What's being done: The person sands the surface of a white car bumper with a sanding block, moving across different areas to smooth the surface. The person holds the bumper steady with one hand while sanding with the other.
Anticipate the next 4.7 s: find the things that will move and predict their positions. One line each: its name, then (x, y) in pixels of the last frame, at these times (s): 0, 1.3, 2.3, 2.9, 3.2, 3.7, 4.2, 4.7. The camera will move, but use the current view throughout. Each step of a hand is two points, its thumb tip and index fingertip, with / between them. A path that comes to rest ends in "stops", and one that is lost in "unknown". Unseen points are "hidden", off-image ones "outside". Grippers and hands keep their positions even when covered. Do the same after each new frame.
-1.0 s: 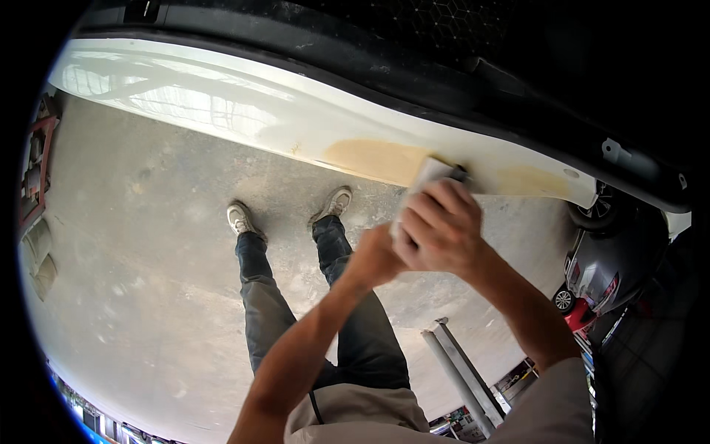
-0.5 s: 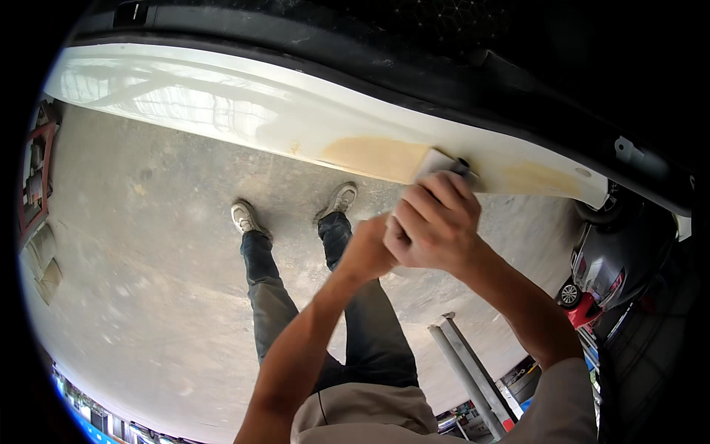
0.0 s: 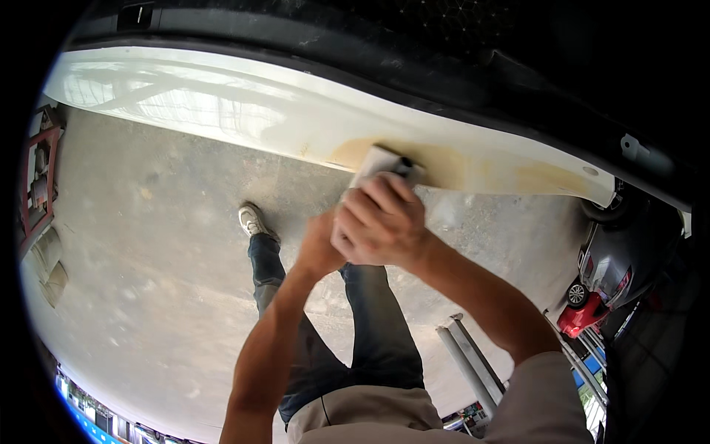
rectangular sanding block: (368, 191) (301, 264) (376, 273) (274, 264) (267, 264) (345, 231) (345, 200) (222, 231)
left hand: (371, 238)/(368, 223) (310, 295)/(294, 268) (361, 210)/(400, 176) (321, 184)/(376, 163) (315, 178)/(371, 160) (253, 171)/(311, 155) (237, 162)/(292, 152) (237, 158)/(293, 146)
right hand: (358, 216)/(364, 216) (283, 272)/(295, 266) (378, 281)/(388, 264) (285, 271)/(293, 261) (275, 269)/(289, 255) (326, 237)/(357, 233) (320, 205)/(358, 198) (242, 242)/(245, 220)

